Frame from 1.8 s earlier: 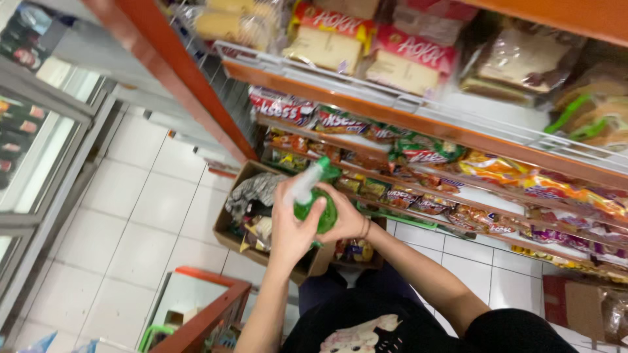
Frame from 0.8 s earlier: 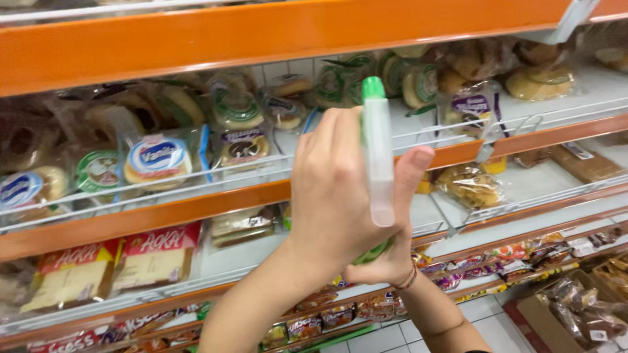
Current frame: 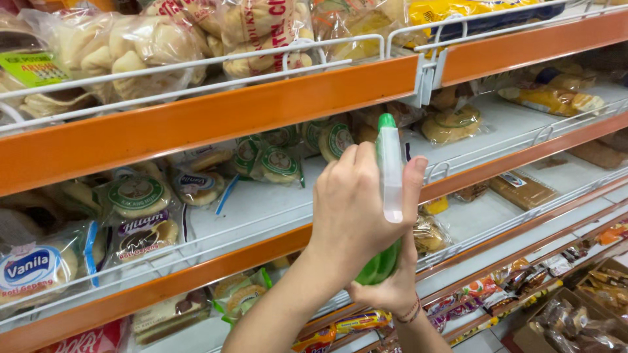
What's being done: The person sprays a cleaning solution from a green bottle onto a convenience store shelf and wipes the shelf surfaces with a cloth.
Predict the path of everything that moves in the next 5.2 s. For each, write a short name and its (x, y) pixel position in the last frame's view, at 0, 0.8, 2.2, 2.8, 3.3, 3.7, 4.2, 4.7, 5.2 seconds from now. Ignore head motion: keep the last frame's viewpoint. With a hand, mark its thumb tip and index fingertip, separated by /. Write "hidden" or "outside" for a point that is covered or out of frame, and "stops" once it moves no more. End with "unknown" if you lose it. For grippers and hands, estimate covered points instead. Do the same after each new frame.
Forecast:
green spray bottle: (383, 230) (359, 240) outside outside outside outside outside (391, 344) outside
left hand: (421, 163)/(381, 174) (390, 167)/(356, 181) outside outside outside outside (315, 339)/(290, 309) (411, 297)/(384, 272) outside
right hand: (345, 278)/(382, 204) (323, 287)/(359, 216) outside outside outside outside outside/(328, 350) outside/(398, 318) outside

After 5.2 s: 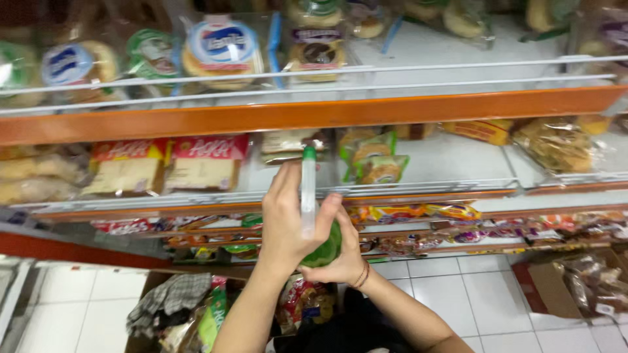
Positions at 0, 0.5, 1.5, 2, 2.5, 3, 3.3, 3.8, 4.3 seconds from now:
green spray bottle: (319, 235) (141, 254) (133, 291) (209, 292) (311, 287) (420, 272) (466, 269) (522, 263) (556, 276)
left hand: (339, 193)/(314, 169) (125, 204)/(116, 196) (134, 250)/(128, 243) (222, 257)/(213, 248) (332, 257)/(320, 243) (446, 250)/(429, 235) (497, 249)/(476, 230) (536, 258)/(523, 229) (533, 289)/(538, 274)
right hand: (303, 265)/(327, 204) (181, 287)/(180, 217) (168, 324)/(175, 263) (225, 324)/(246, 272) (303, 314)/(333, 267) (387, 299)/(422, 261) (421, 293)/(458, 259) (460, 284)/(510, 258) (481, 289)/(537, 272)

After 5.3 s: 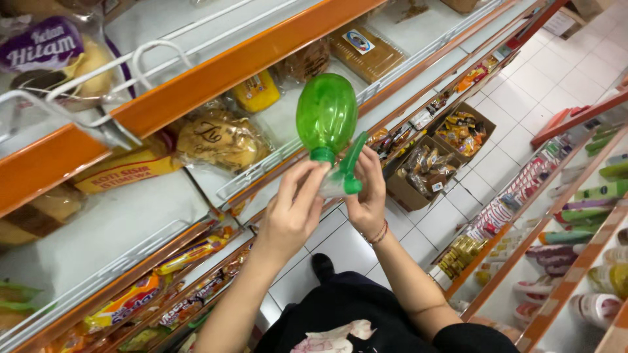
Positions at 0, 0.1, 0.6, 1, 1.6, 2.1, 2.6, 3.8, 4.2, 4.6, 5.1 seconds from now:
green spray bottle: (329, 127) (328, 115) (315, 115) (288, 144) stops
left hand: (317, 196)/(323, 167) (327, 175)/(338, 146) (320, 174)/(327, 147) (245, 278)/(232, 264) outside outside outside outside outside outside outside
right hand: (341, 185)/(353, 150) (347, 174)/(356, 139) (335, 195)/(333, 174) (262, 273)/(249, 256) outside outside outside outside outside outside outside

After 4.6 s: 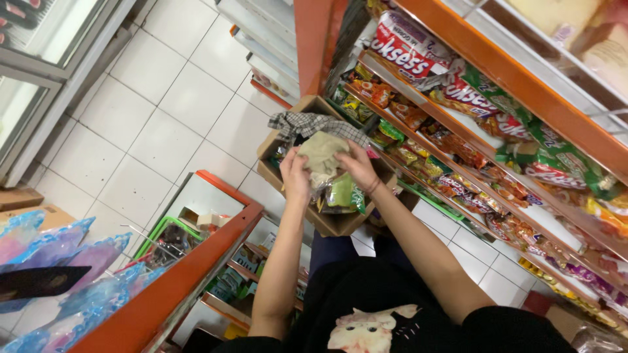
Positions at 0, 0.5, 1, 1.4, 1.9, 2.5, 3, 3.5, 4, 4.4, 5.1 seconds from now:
olive green cloth: (322, 154) (414, 168) (542, 200) (592, 225) hidden hidden hidden hidden hidden hidden hidden
left hand: (304, 155)/(308, 146) (418, 189)/(413, 139) (525, 198)/(543, 174) (582, 208)/(599, 183) unknown
right hand: (334, 152)/(332, 139) (439, 159)/(440, 153) (576, 169)/(563, 173) outside unknown

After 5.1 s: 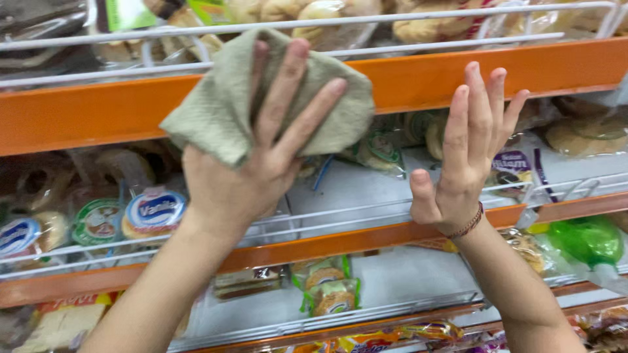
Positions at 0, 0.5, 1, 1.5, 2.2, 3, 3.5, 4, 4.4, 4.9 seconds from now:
olive green cloth: (267, 100) outside outside outside outside outside outside outside (38, 139) (282, 115)
left hand: (305, 121)/(344, 71) outside outside outside outside outside outside outside (97, 166)/(88, 120) (281, 152)/(358, 102)
right hand: (417, 165)/(465, 83) (209, 197)/(228, 102) outside outside outside outside outside outside (230, 245)/(235, 195) (419, 227)/(467, 177)

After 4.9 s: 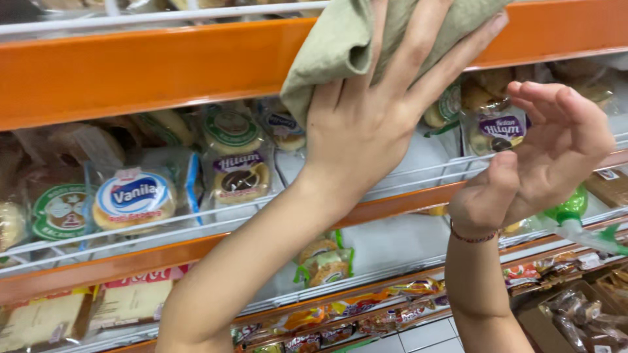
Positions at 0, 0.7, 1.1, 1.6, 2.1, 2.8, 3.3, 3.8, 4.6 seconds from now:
olive green cloth: (388, 39) (585, 36) (484, 61) (572, 58) (484, 57) (376, 212) (453, 199) (396, 211) (435, 197)
left hand: (374, 81)/(482, 23) (574, 89)/outside (467, 86)/(573, 66) (557, 85)/(619, 46) (482, 94)/(552, 60) (380, 223)/(419, 203) (454, 204)/(486, 178) (386, 221)/(426, 199) (436, 210)/(469, 188)
right hand: (507, 149)/(564, 100) (612, 137)/outside (617, 142)/outside (610, 149)/outside (573, 154)/(614, 121) (508, 219)/(525, 196) (510, 230)/(524, 209) (476, 237)/(487, 216) (475, 248)/(485, 231)

